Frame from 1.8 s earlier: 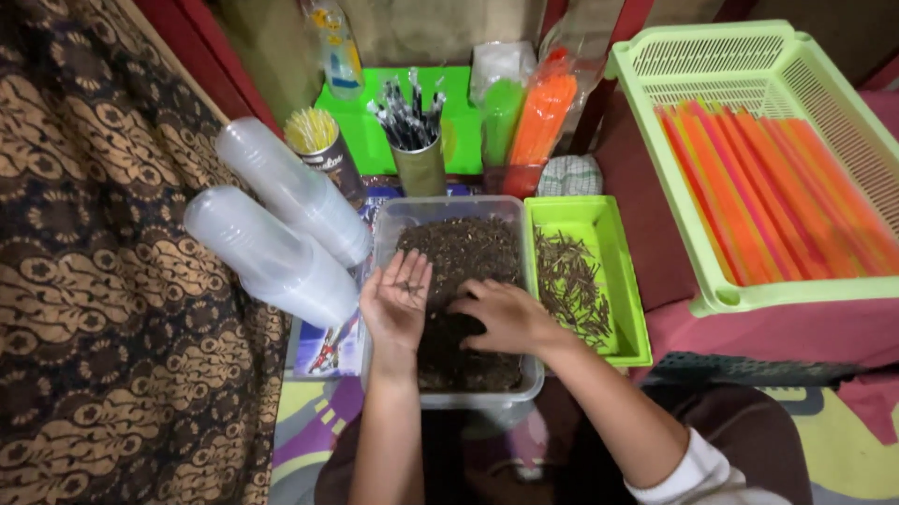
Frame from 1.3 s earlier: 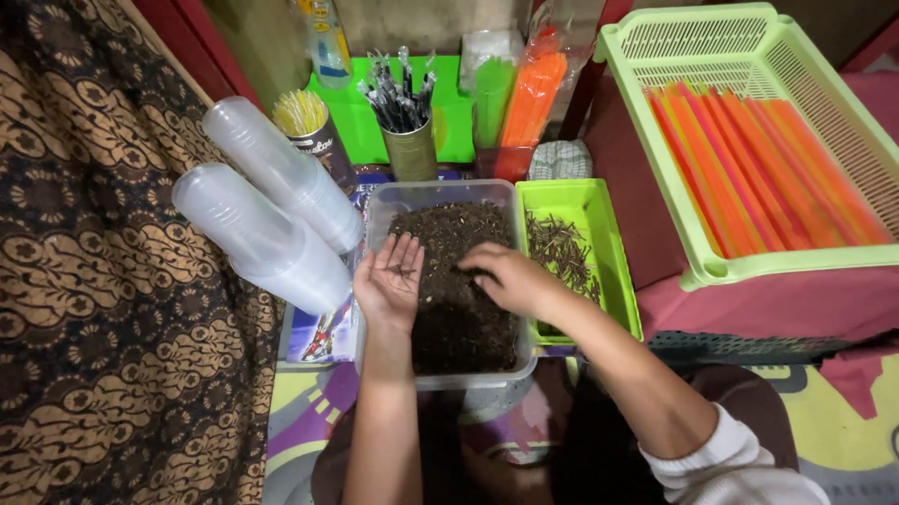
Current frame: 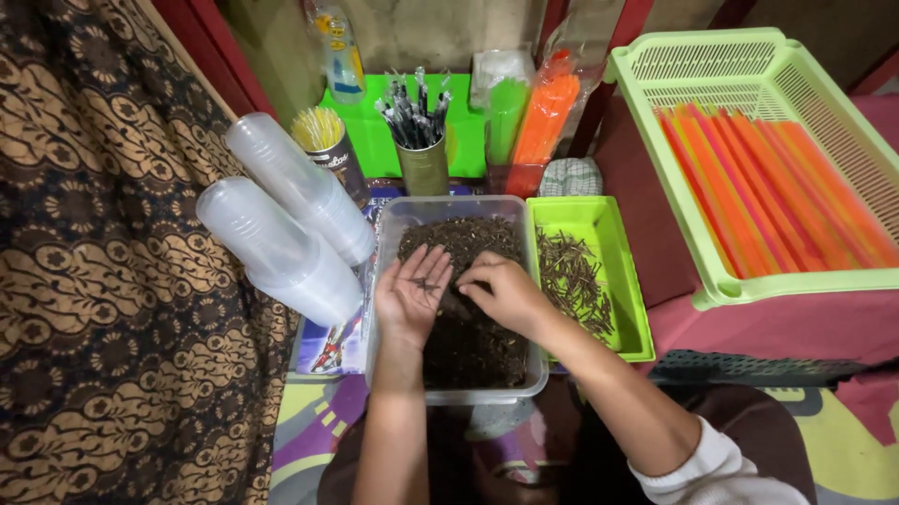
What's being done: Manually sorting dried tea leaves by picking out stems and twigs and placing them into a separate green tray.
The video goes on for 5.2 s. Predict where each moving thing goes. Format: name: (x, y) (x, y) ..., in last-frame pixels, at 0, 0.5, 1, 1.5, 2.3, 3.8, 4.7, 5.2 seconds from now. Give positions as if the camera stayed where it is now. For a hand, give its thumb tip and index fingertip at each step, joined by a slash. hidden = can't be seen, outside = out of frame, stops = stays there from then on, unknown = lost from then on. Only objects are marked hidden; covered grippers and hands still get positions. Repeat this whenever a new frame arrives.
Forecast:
right hand: (465, 289)/(460, 288) (459, 300)/(455, 291) (464, 276)/(447, 271) (515, 346)/(512, 352) (516, 340)/(510, 348) (501, 334)/(491, 325) (504, 351)/(505, 351) (446, 308)/(446, 303)

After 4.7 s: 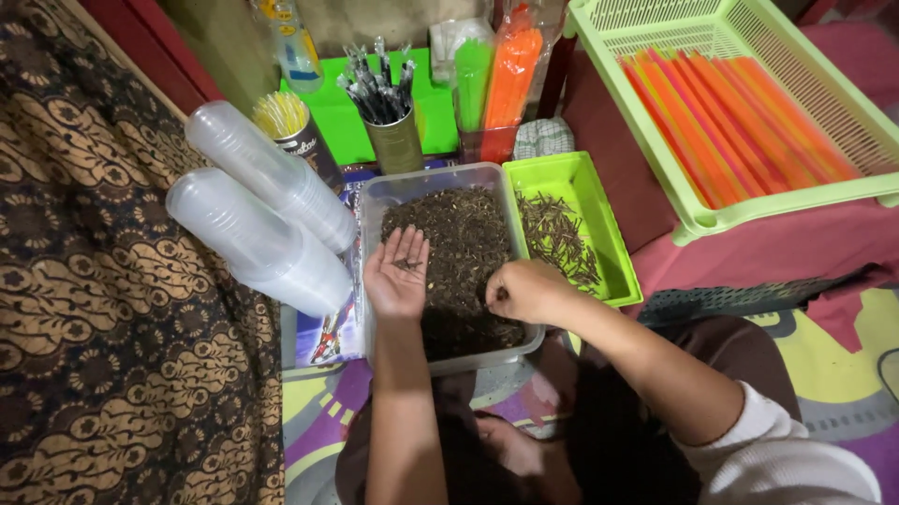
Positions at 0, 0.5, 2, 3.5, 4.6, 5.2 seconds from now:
right hand: (495, 308)/(497, 309) (433, 273)/(433, 269) (475, 272)/(464, 263) (506, 299)/(506, 302) (510, 315)/(508, 313) (498, 291)/(485, 287)

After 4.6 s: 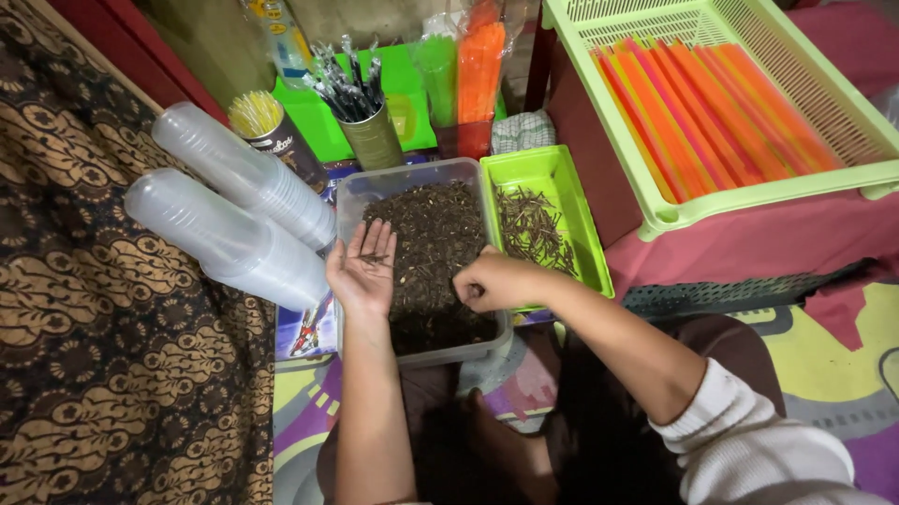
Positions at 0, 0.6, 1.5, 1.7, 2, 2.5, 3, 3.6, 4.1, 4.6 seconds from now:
left hand: (336, 241)/(360, 226) (348, 238)/(365, 220) (352, 238)/(376, 218) (352, 239)/(377, 218) (356, 237)/(377, 220) (358, 238)/(376, 222) (358, 237)/(369, 224) (355, 239)/(368, 222) (351, 242)/(364, 226) (349, 243)/(363, 227)
right hand: (474, 309)/(472, 306) (464, 285)/(451, 281) (382, 252)/(368, 249) (381, 252)/(369, 247) (382, 249)/(366, 244) (383, 254)/(372, 248) (386, 235)/(381, 230) (449, 298)/(442, 303) (456, 280)/(461, 292) (459, 284)/(459, 296)

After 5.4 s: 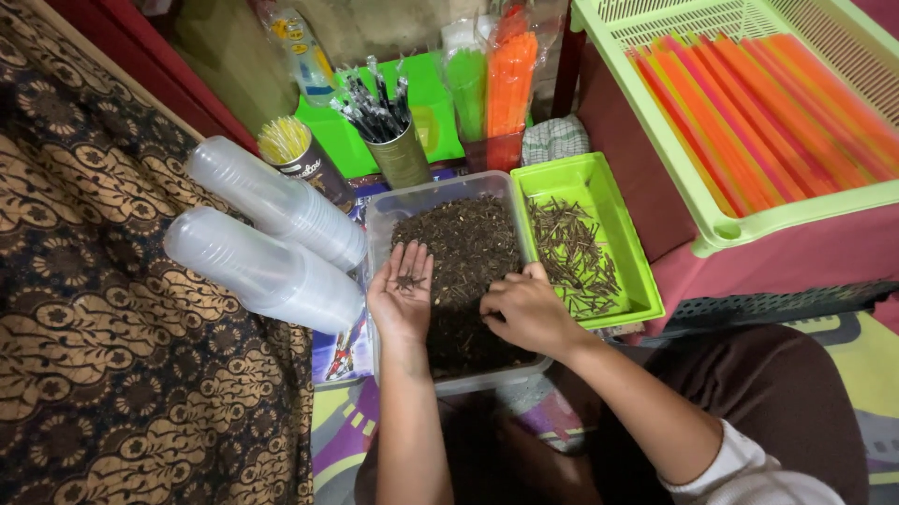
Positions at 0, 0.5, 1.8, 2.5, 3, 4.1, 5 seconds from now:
small bunch of brown tea stems: (407, 282) (429, 280) (412, 283) stops
left hand: (386, 264)/(399, 247) (407, 253)/(432, 238) (384, 267)/(406, 242) (382, 267)/(406, 243) (382, 267)/(406, 243) (386, 267)/(410, 242) (380, 271)/(401, 245)
right hand: (488, 321)/(492, 317) (488, 315)/(490, 309) (485, 296)/(481, 274) (487, 305)/(465, 282) (476, 347)/(475, 343) (459, 319)/(458, 314) (497, 331)/(497, 330)

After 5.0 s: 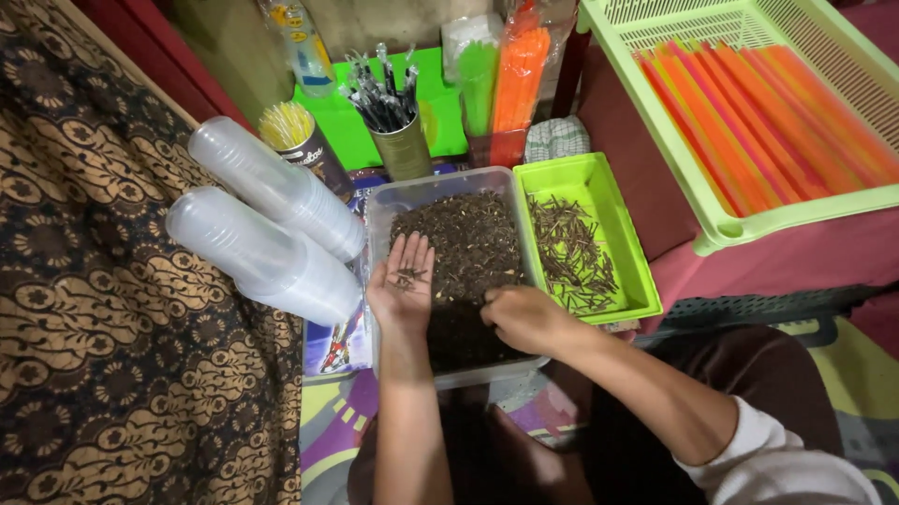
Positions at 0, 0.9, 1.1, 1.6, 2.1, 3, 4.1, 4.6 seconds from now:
right hand: (498, 325)/(497, 325) (423, 281)/(409, 269) (442, 270)/(431, 265) (493, 327)/(483, 318) (477, 315)/(471, 308) (477, 309)/(472, 303) (479, 307)/(473, 303) (423, 266)/(417, 259)

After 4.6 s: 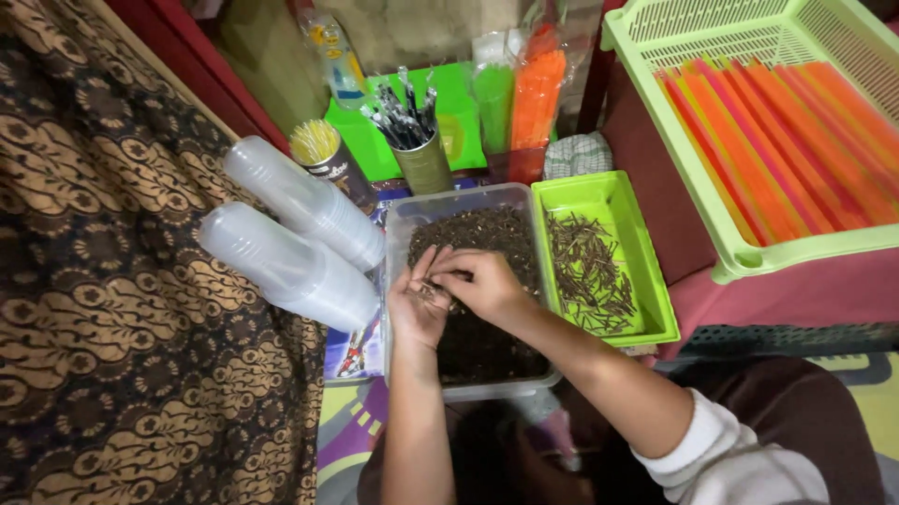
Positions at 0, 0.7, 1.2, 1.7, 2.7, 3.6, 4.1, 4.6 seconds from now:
left hand: (404, 268)/(430, 249) (406, 270)/(426, 250) (401, 269)/(423, 249) (410, 265)/(436, 247) (391, 275)/(412, 253) (391, 275)/(412, 252) (393, 274)/(415, 252) (404, 263)/(427, 246)
right hand: (435, 282)/(429, 275) (440, 294)/(427, 294) (466, 358)/(475, 354) (444, 300)/(432, 283) (497, 344)/(464, 320) (494, 287)/(496, 287) (484, 321)/(481, 325) (441, 287)/(434, 275)

